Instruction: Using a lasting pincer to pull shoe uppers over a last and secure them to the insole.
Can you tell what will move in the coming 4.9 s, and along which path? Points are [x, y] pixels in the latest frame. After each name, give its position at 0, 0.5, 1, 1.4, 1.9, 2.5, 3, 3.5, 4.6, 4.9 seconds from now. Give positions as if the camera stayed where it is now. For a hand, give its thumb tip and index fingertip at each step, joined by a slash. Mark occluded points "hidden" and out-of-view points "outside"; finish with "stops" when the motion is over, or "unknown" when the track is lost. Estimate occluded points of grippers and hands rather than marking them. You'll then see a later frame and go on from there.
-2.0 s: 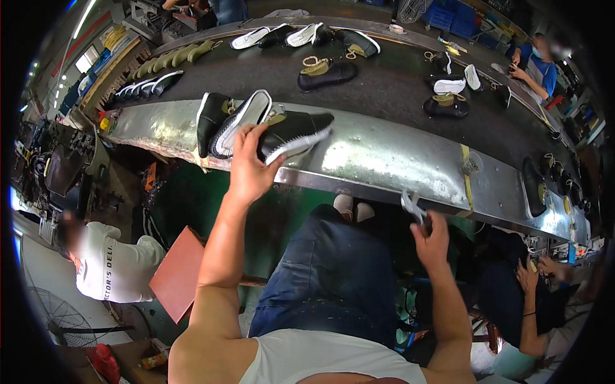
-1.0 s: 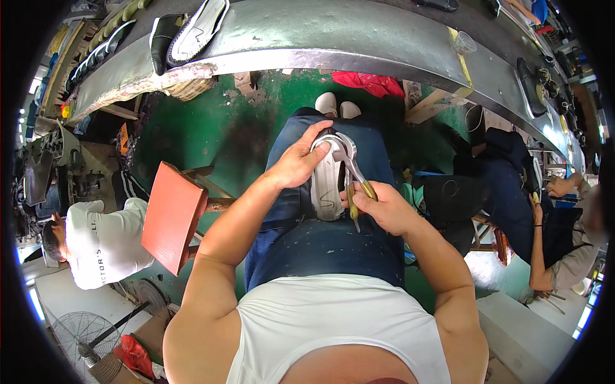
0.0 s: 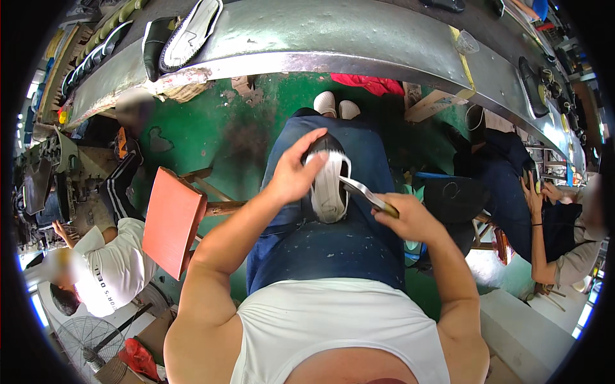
metal lasting pincer: [365, 195] [359, 157] [385, 142] [392, 139] [401, 106] [392, 161] [371, 186] [361, 185] [371, 160] [373, 162]
black shoe on last with white insole: [328, 180] [337, 206] [370, 191] [368, 191] [367, 167] [357, 180] [354, 178] [351, 173] [355, 176] [349, 176]
left hand: [326, 160]/[323, 133] [345, 233]/[339, 180] [362, 212]/[357, 167] [360, 162]/[353, 162] [362, 178]/[354, 154] [346, 176]/[346, 171] [344, 197]/[334, 167] [330, 156]/[337, 173] [350, 183]/[360, 157] [339, 188]/[335, 166]
right hand: [378, 213]/[375, 198] [351, 191]/[347, 171] [378, 199]/[378, 151] [391, 194]/[382, 148] [390, 144]/[389, 124] [381, 185]/[382, 172] [383, 210]/[381, 196] [367, 204]/[369, 193] [377, 176]/[382, 174] [378, 178]/[383, 177]

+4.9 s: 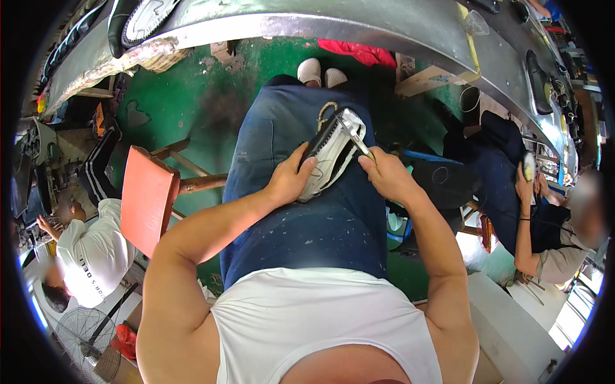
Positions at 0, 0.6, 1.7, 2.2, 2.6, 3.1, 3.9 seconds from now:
metal lasting pincer: [357, 140] [379, 166] [345, 160] [351, 147] [339, 154] [373, 150] [349, 158]
black shoe on last with white insole: [330, 154] [328, 135] [326, 159] [330, 154] [326, 151] [332, 151] [332, 157]
left hand: [318, 166]/[315, 142] [305, 156]/[304, 113] [314, 146]/[315, 135] [331, 155]/[312, 124] [324, 152]/[316, 120] [330, 151]/[336, 125] [325, 178]/[308, 140]
right hand: [361, 158]/[366, 157] [375, 178]/[367, 175] [355, 182]/[365, 178] [366, 158]/[370, 153] [337, 173]/[341, 172] [370, 157]/[368, 168] [353, 172]/[364, 174]

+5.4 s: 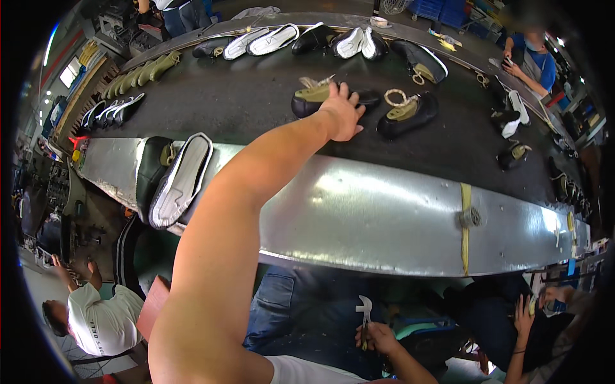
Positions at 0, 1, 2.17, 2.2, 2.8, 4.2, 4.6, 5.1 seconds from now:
metal lasting pincer: [365, 320] hidden [355, 338] [356, 338] [328, 349] [326, 360] [329, 342] [355, 352]
black shoe on last with white insole: [275, 39] [275, 42] [311, 343] [313, 342] [292, 358] outside [301, 379] [302, 378]
left hand: [362, 117]/[361, 96] [268, 47]/[253, 53] [300, 349]/[294, 317] [305, 347]/[299, 315] [301, 328]/[303, 302] outside/[297, 375] outside/[305, 358] [298, 356]/[309, 356]
right hand: [370, 322]/[357, 331] [369, 304]/[362, 309] [360, 336]/[342, 341] [360, 337]/[342, 342] [324, 371]/[325, 359] [314, 377]/[317, 362] [309, 370]/[324, 348] outside/[342, 351]

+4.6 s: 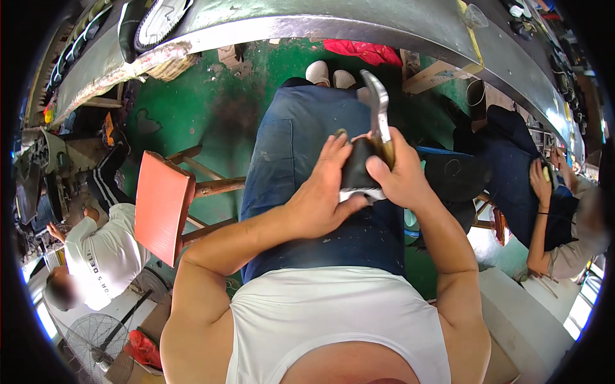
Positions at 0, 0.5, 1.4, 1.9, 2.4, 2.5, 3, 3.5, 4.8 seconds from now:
metal lasting pincer: [379, 117] [410, 134] [374, 126] [370, 184] [351, 178] [347, 179] [372, 156] [379, 147] [369, 166]
black shoe on last with white insole: [360, 171] [359, 184] [340, 149] [350, 154] [344, 154] [346, 149] [353, 151] [354, 150] [342, 155]
left hand: [359, 208]/[353, 148] [335, 168]/[351, 160] [331, 144]/[327, 136] [331, 185]/[326, 146] [316, 144]/[326, 144] [317, 140]/[324, 139] [336, 157]/[339, 134] [345, 168]/[361, 148] [328, 127]/[345, 137]
right hand: [363, 165]/[370, 138] [390, 194]/[390, 146] [349, 148]/[356, 140] [383, 202]/[383, 181] [365, 201]/[368, 190] [356, 200]/[360, 189] [384, 176]/[387, 161] [384, 162]/[387, 158] [382, 191]/[382, 168]

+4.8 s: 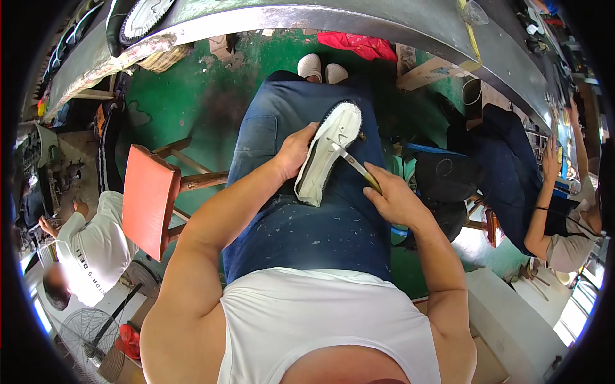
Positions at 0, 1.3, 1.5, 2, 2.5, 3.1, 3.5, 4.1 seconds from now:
metal lasting pincer: [354, 164] [351, 162] [361, 158] [367, 146] [347, 181] [349, 186] [369, 172] [368, 158]
left hand: [314, 123]/[331, 133] [333, 131]/[329, 125] [333, 132]/[325, 126] [334, 137]/[331, 133] [335, 141]/[332, 135] [330, 163]/[317, 134] [326, 173]/[308, 138] [331, 148]/[315, 132]
right hand: [367, 190]/[367, 166] [352, 178]/[343, 180] [367, 169]/[359, 178] [373, 156]/[379, 174] [360, 198]/[363, 189] [361, 200]/[365, 210] [377, 184]/[376, 201] [372, 170]/[369, 178]

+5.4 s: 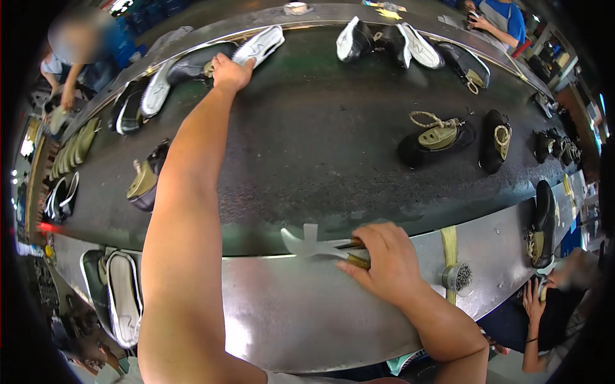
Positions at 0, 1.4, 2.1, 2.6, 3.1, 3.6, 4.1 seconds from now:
metal lasting pincer: [327, 249] [346, 369] outside outside outside outside outside
black shoe on last with white insole: [256, 48] outside outside outside outside outside outside
left hand: [254, 60]/[221, 55] outside/[328, 371] outside outside/[288, 383] outside outside outside
right hand: [346, 264]/[360, 233] outside/[348, 371] outside outside outside outside outside

